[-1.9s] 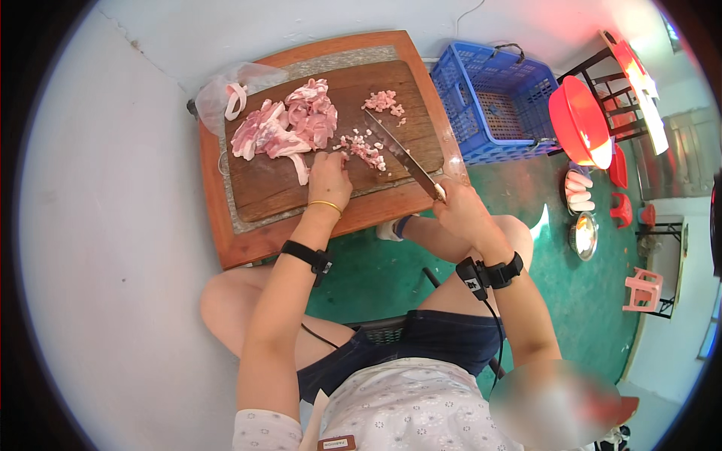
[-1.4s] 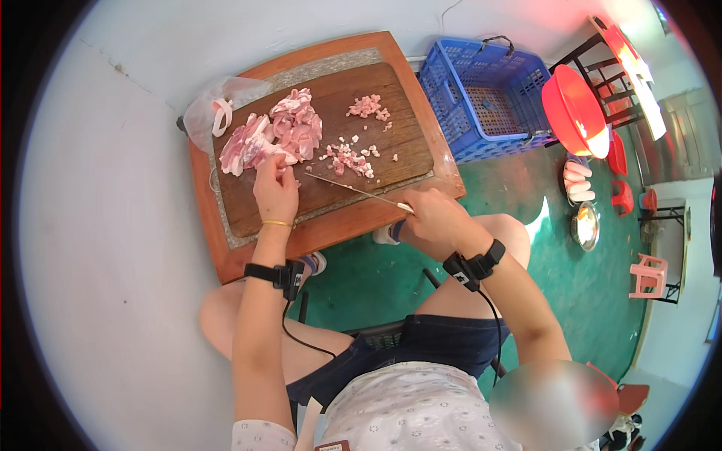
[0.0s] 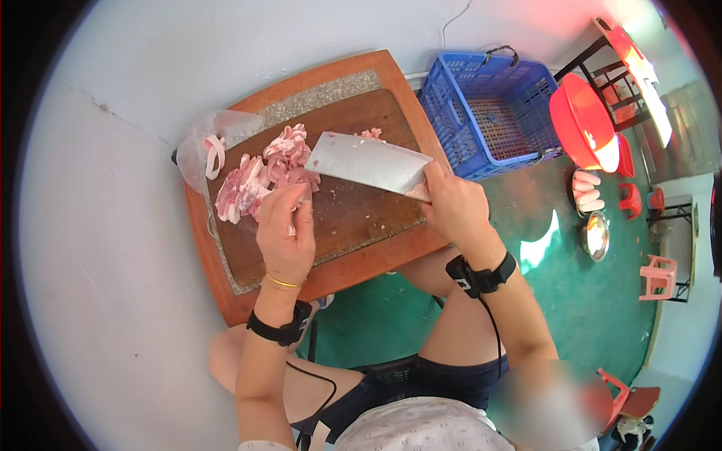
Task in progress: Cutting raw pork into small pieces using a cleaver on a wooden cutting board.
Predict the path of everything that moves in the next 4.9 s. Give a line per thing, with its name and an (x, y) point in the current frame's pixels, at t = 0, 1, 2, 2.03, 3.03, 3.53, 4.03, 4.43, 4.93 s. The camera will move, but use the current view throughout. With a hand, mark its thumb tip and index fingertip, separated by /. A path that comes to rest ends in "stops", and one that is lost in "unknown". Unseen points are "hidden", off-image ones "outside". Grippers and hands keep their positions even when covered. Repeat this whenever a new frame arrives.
steel cleaver: (378, 166) (388, 192) (369, 191) (369, 191) (341, 187) (351, 191) (370, 172) (372, 173) (375, 222)
curved fatty pork strip: (288, 229) (288, 229) (281, 224) (280, 223) (276, 240) (269, 232) stops
lean pork slice: hidden hidden hidden hidden hidden hidden (312, 176) (345, 209) hidden
left hand: (305, 202)/(304, 188) (353, 172)/(348, 166) (280, 231)/(271, 225) (279, 232)/(271, 226) (272, 232)/(267, 224) (302, 162)/(300, 161) (318, 162)/(315, 158) (335, 228)/(340, 216) (348, 221)/(352, 210)
right hand: (428, 195)/(437, 186) (429, 213)/(432, 209) (409, 224)/(415, 223) (409, 224)/(415, 222) (368, 231)/(375, 225) (384, 233)/(391, 229) (399, 218)/(405, 215) (401, 221)/(408, 215) (420, 262)/(430, 258)

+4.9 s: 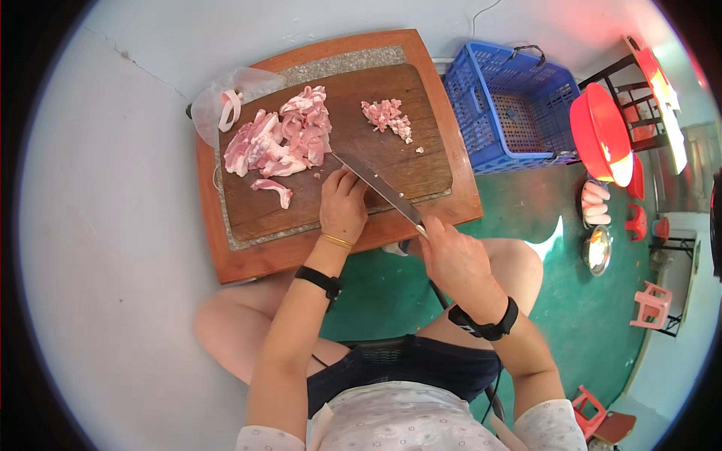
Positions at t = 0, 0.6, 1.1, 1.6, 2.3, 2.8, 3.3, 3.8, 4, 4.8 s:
steel cleaver: (385, 191) (381, 197) (376, 191) (396, 203) (366, 188) (389, 207) (359, 187) (401, 211) (385, 207) (399, 215)
right hand: (424, 237)/(436, 235) (427, 249)/(433, 240) (415, 237)/(421, 232) (439, 252)/(444, 249) (412, 230)/(416, 228) (436, 253)/(442, 251) (402, 229)/(408, 225) (444, 259)/(450, 256) (431, 252)/(438, 250) (439, 257)/(446, 253)

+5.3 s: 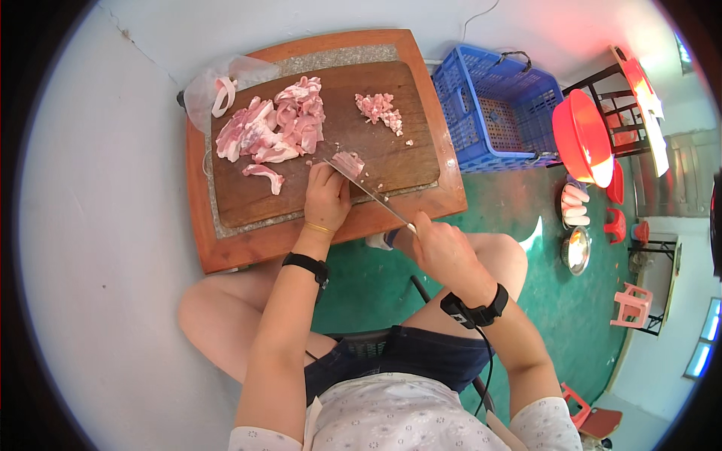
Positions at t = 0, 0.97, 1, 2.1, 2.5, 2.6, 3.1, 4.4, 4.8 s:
steel cleaver: (375, 197) (380, 200) (379, 200) (418, 203) (421, 203) (418, 199) (379, 200) (377, 191) (361, 178)
lean pork slice: (346, 165) (350, 163) (350, 163) (356, 164) (359, 164) (360, 165) (357, 164) (363, 168) (359, 163)
left hand: (342, 179)/(345, 171) (342, 177)/(344, 175) (343, 178)/(344, 175) (348, 169)/(354, 161) (357, 169)/(355, 156) (361, 174)/(358, 154) (352, 174)/(357, 163) stops
right hand: (419, 237)/(425, 233) (423, 241)/(431, 237) (422, 241)/(430, 236) (448, 255)/(452, 247) (447, 251)/(449, 244) (444, 248)/(448, 243) (413, 251)/(421, 249) (413, 244)/(422, 240) (396, 229)/(403, 226)

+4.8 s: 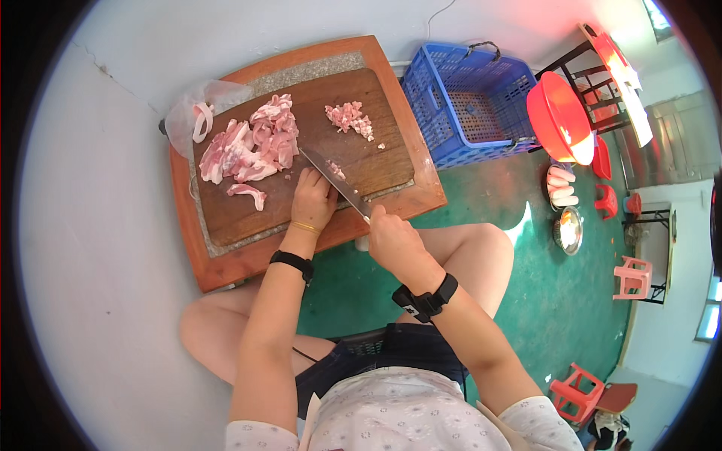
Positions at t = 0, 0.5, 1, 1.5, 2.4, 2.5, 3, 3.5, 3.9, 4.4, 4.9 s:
steel cleaver: (338, 186) (355, 200) (345, 192) (357, 204) (361, 204) (355, 204) (359, 205) (372, 201) (373, 204) (374, 209) (355, 207)
left hand: (332, 187)/(334, 175) (328, 182)/(329, 174) (329, 186)/(333, 171) (327, 185)/(328, 178) (325, 187)/(327, 179) (324, 188)/(327, 179) (325, 188)/(325, 179) (327, 185)/(326, 180) (338, 178)/(336, 175) (327, 189)/(322, 188) (329, 193)/(330, 183)
right hand: (378, 231)/(384, 227) (394, 244)/(402, 240) (386, 236)/(392, 232) (397, 244)/(405, 242) (400, 244)/(408, 240) (398, 245)/(405, 241) (403, 245)/(409, 240) (404, 243)/(414, 238) unknown

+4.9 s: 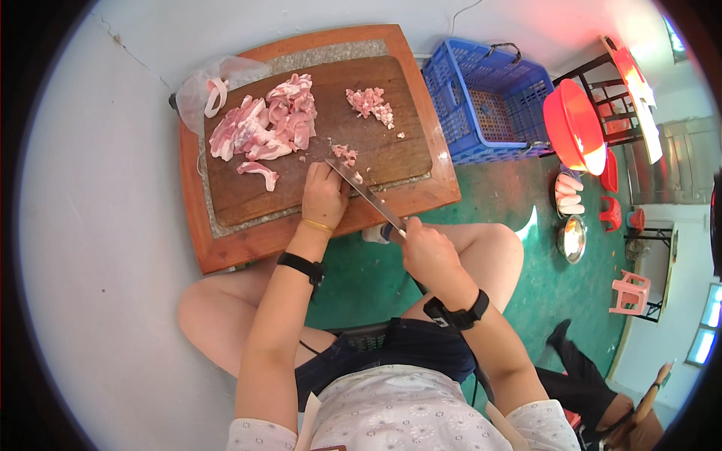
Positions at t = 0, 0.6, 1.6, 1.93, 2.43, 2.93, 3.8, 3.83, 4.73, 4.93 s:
steel cleaver: (368, 196) (368, 193) (359, 194) (347, 188) (361, 196) (362, 199) (343, 191) (342, 190) (398, 180) (395, 184)
lean pork slice: (344, 157) (342, 158) (344, 156) (343, 156) (343, 156) (343, 156) (344, 155) (344, 156) (356, 147) (359, 145)
left hand: (341, 180)/(343, 169) (331, 173)/(328, 169) (327, 175)/(324, 171) (329, 175)/(331, 168) (329, 174)/(325, 168) (323, 177)/(323, 170) (327, 178)/(328, 173) (327, 179)/(328, 173) (357, 153)/(358, 153) (345, 137)/(344, 138)
right hand: (404, 240)/(412, 235) (411, 237)/(419, 232) (405, 238)/(410, 233) (393, 232)/(397, 229) (402, 241)/(410, 233) (403, 238)/(410, 234) (388, 235)/(394, 230) (387, 235)/(394, 229) (440, 206)/(443, 193) (442, 208)/(443, 199)

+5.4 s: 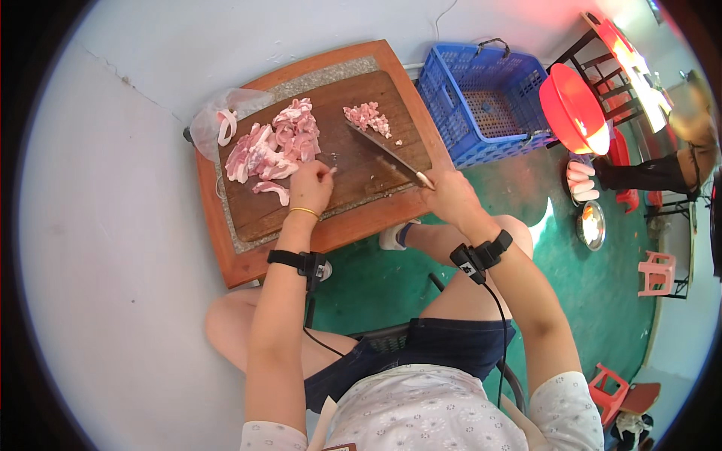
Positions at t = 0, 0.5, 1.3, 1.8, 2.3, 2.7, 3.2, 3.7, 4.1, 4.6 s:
steel cleaver: (390, 157) (387, 183) (382, 192) (375, 192) (379, 190) (374, 191) (378, 193) (354, 185) (363, 182) (356, 181)
left hand: (326, 174)/(322, 174) (341, 172)/(338, 170) (340, 179)/(339, 175) (342, 179)/(343, 175) (339, 176)/(340, 172) (340, 176)/(340, 174) (346, 181)/(346, 176) (339, 177)/(340, 167) (337, 171)/(338, 164) (338, 181)/(340, 171)
right hand: (426, 191)/(423, 189) (419, 214)/(423, 215) (415, 226)/(421, 228) (412, 231)/(419, 231) (414, 230)/(419, 229) (411, 228)/(419, 228) (419, 230)/(425, 232) (396, 225)/(400, 221) (411, 219)/(412, 217) (405, 221)/(408, 217)

